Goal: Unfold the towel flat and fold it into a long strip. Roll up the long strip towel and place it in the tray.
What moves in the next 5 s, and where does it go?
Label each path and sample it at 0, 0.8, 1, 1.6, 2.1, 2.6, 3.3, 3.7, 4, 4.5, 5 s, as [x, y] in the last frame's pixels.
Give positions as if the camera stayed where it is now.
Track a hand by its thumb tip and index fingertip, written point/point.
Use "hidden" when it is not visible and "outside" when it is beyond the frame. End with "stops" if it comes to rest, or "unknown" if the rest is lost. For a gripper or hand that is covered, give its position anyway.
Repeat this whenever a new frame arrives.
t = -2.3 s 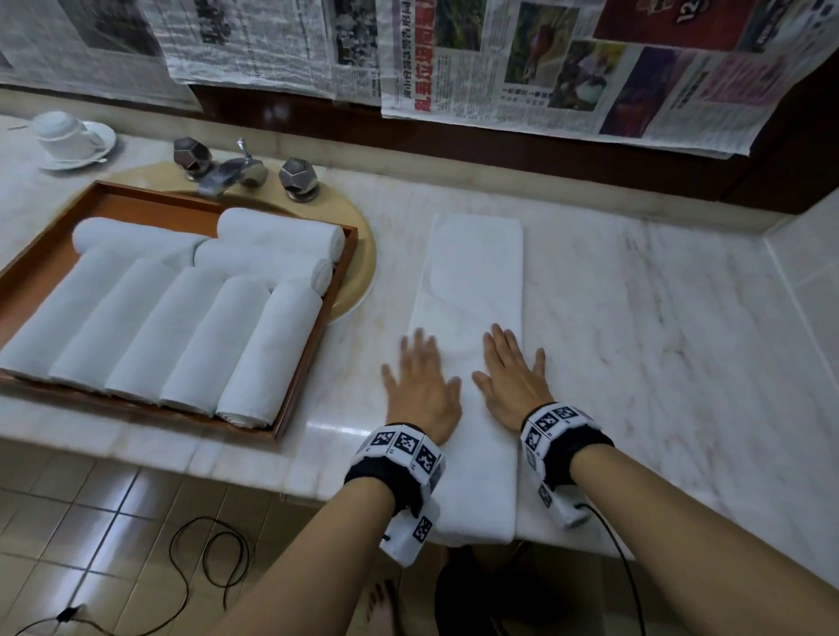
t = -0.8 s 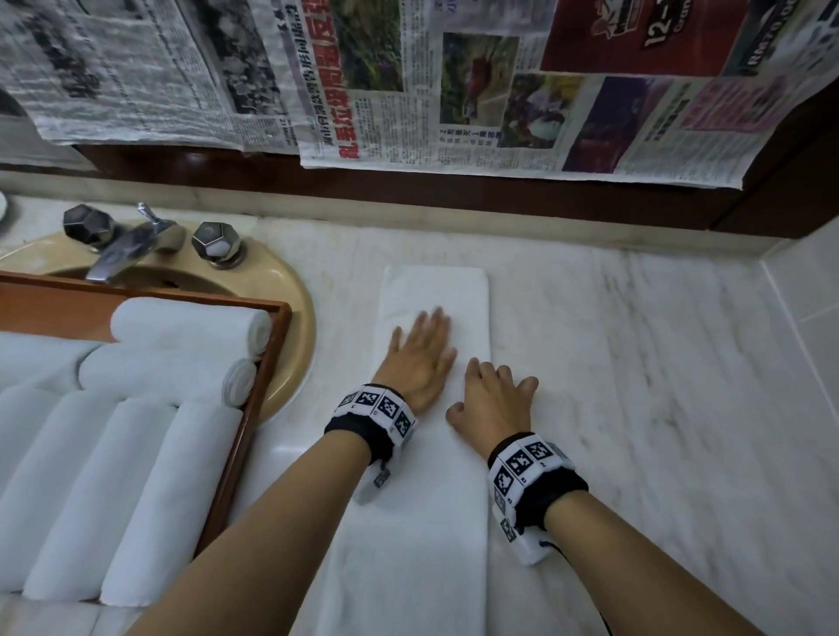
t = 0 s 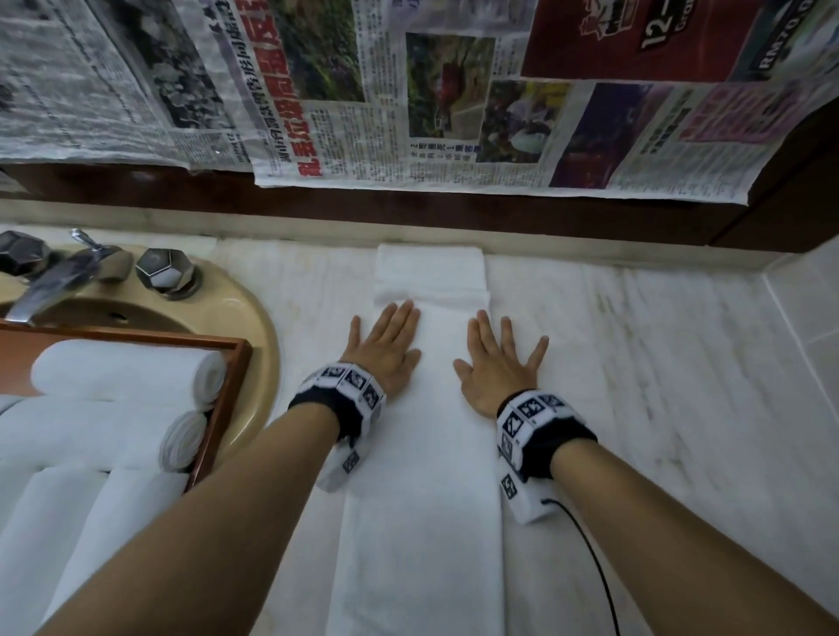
white hand towel: [427, 439] [421, 488] [419, 483] [418, 514] [419, 498] [423, 483] [424, 466] [421, 486] [418, 512] [421, 513] [420, 526]
left hand: [415, 351]/[414, 311] [415, 498]/[412, 441] [328, 514]/[310, 463] outside/[388, 565] [374, 532]/[346, 480] [394, 454]/[374, 404] [359, 499]/[344, 447] [331, 586]/[316, 521] outside/[387, 611] outside/[373, 579] outside/[362, 592]
right hand: [460, 359]/[474, 322] [438, 524]/[450, 461] [505, 526]/[535, 477] outside/[428, 577] [443, 556]/[469, 495] [454, 478]/[478, 426] [486, 497]/[513, 448] [483, 596]/[517, 537] outside/[436, 606] outside/[462, 581] outside/[455, 600]

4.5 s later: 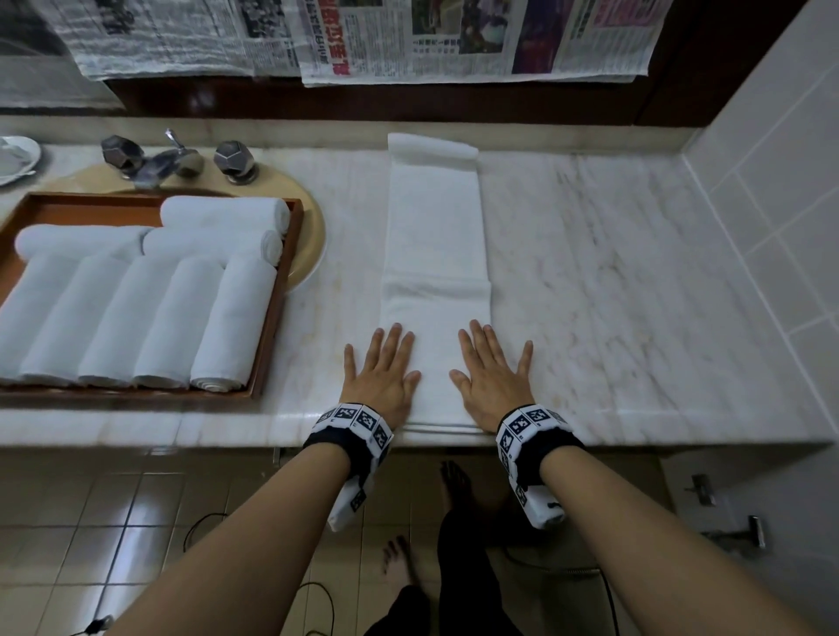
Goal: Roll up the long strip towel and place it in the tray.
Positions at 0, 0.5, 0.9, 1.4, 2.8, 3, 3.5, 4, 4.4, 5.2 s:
left hand: [414, 369]/[407, 331] [417, 378]/[401, 338] [442, 336]/[424, 306] [432, 277]/[408, 259] [384, 317]/[368, 290] [420, 367]/[417, 331] [408, 392]/[405, 353] [425, 413]/[415, 405] [391, 424]/[397, 417] [383, 408]/[384, 406]
right hand: [457, 369]/[467, 331] [454, 380]/[463, 341] [464, 354]/[461, 320] [466, 311]/[464, 285] [482, 330]/[501, 300] [449, 376]/[458, 335] [449, 394]/[458, 351] [439, 418]/[442, 395] [470, 429]/[465, 420] [490, 410]/[484, 414]

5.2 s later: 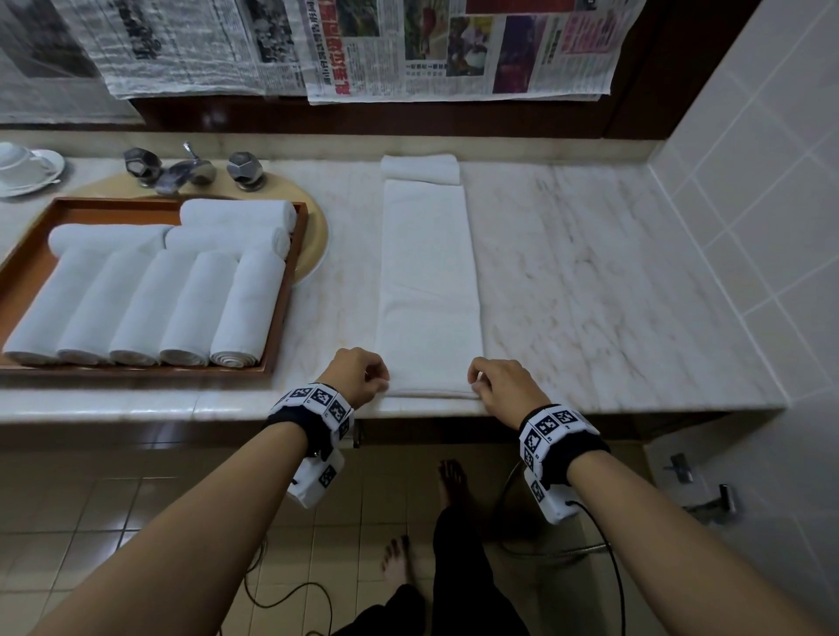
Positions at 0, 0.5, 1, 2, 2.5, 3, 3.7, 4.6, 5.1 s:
left hand: [383, 383]/[383, 382] [396, 388]/[396, 386] [397, 379]/[397, 371] [396, 370]/[393, 374] [399, 366]/[400, 357] [399, 357]/[406, 361] [401, 358]/[409, 348] [402, 360]/[410, 352] [391, 372]/[412, 353]
right hand: [479, 383]/[474, 386] [466, 388]/[467, 392] [469, 381]/[466, 378] [462, 385]/[467, 383] [468, 366]/[462, 363] [470, 363]/[465, 365] [463, 365]/[458, 356] [464, 375]/[457, 362] [462, 367]/[442, 352]

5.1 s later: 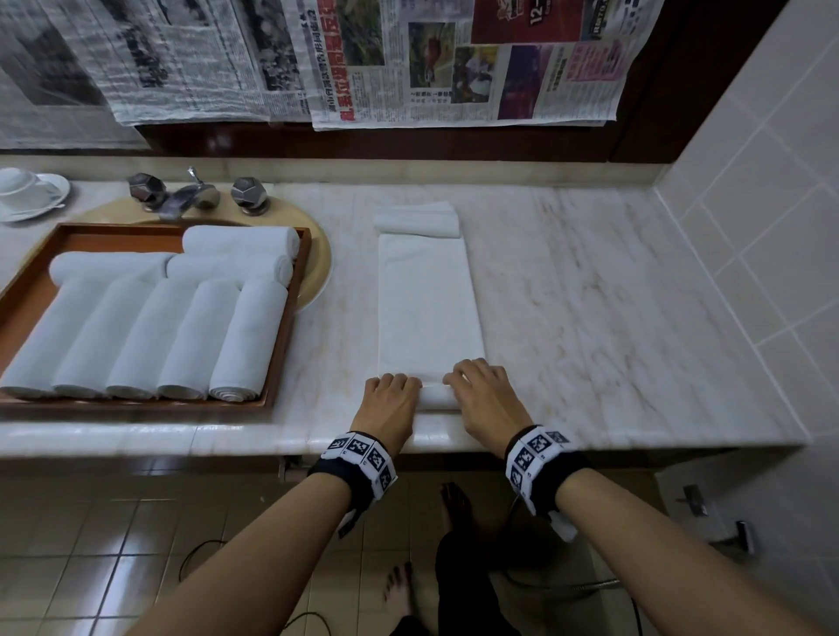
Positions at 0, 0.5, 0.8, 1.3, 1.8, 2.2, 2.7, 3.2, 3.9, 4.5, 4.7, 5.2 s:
white hand towel: [427, 311] [427, 315] [427, 316] [427, 315] [427, 322] [428, 323] [427, 318] [427, 327] [426, 331] [429, 333] stops
left hand: [394, 405]/[416, 385] [409, 419]/[421, 407] [410, 393]/[423, 384] [414, 385]/[430, 374] [406, 415]/[426, 384] [416, 394]/[427, 375] [406, 379]/[424, 361] [409, 380]/[425, 363] [412, 381]/[427, 358] [412, 376]/[428, 351] [411, 387]/[427, 361] [420, 378]/[433, 347]
right hand: [468, 400]/[447, 384] [453, 397]/[434, 387] [456, 422]/[442, 392] [450, 416]/[439, 380] [458, 388]/[435, 372] [456, 378]/[437, 365] [455, 381]/[438, 357] [458, 393]/[442, 364] [465, 376]/[440, 352] [455, 357]/[443, 351] [456, 365]/[445, 349] [462, 353]/[452, 325]

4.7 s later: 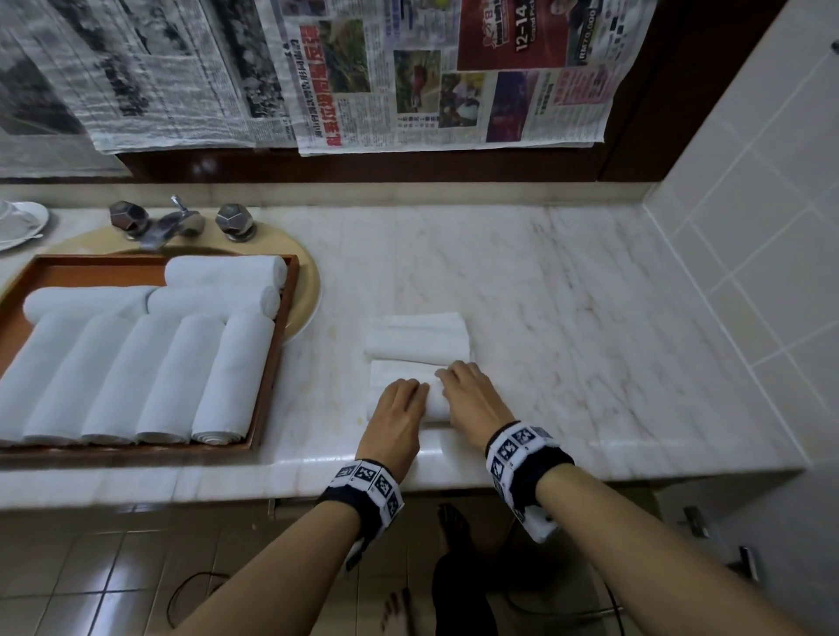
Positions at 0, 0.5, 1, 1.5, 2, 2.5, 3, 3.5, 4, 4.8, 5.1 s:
white hand towel: [421, 374] [422, 372] [425, 369] [428, 359] [427, 358] [430, 366] [427, 382] [427, 372] [428, 367] [425, 356] [378, 327]
left hand: [404, 422]/[421, 393] [413, 411]/[426, 378] [420, 421]/[425, 394] [423, 400]/[426, 385] [413, 395]/[427, 371] [411, 406]/[422, 380] [404, 413]/[418, 382] [399, 397]/[417, 365] [408, 386]/[412, 327] [409, 350]/[412, 326] [341, 319]/[350, 294]
right hand: [451, 397]/[439, 380] [456, 384]/[445, 354] [474, 322]/[459, 290] [448, 398]/[439, 391] [455, 406]/[442, 380] [444, 381]/[443, 369] [448, 381]/[433, 369] [455, 415]/[441, 354] [448, 374]/[437, 321] [420, 366]/[436, 335] [373, 337]/[381, 306]

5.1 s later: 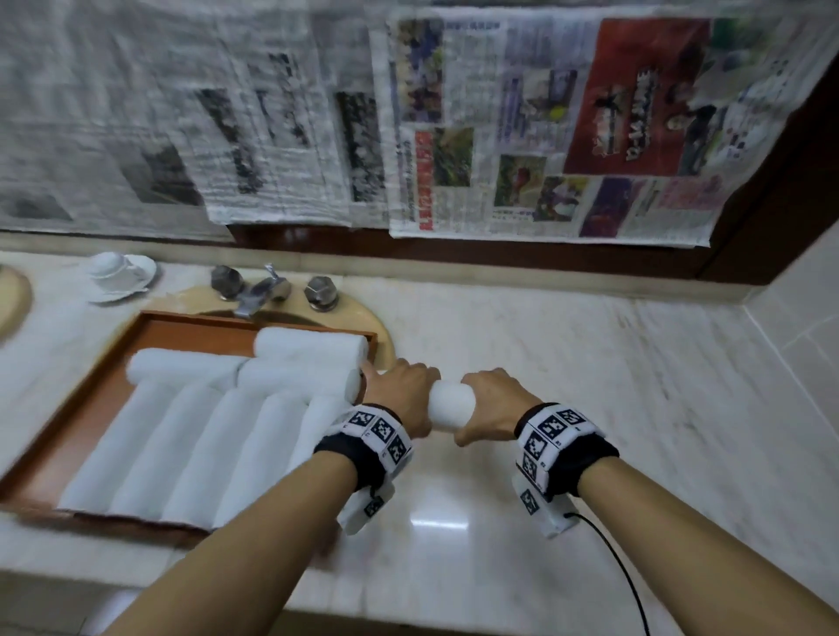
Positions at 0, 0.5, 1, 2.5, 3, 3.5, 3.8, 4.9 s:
white hand towel: [440, 405] [204, 332] [210, 334] [525, 376] stops
brown wooden tray: [210, 420] [210, 420] [210, 420] [261, 435] [479, 445] [560, 465] [554, 463] [556, 469]
left hand: [420, 416]/[430, 387] [180, 340]/[191, 314] [167, 340]/[180, 338] [118, 389]/[120, 405] [329, 388]/[328, 409] [424, 410]/[400, 425] [438, 422]/[404, 429] [590, 481]/[573, 434]
right hand: [455, 443]/[463, 405] [268, 379]/[309, 338] [279, 386]/[308, 351] [381, 414]/[399, 418] [624, 460]/[619, 457] [709, 482]/[698, 477] [652, 455]/[696, 424] [616, 480]/[623, 435]

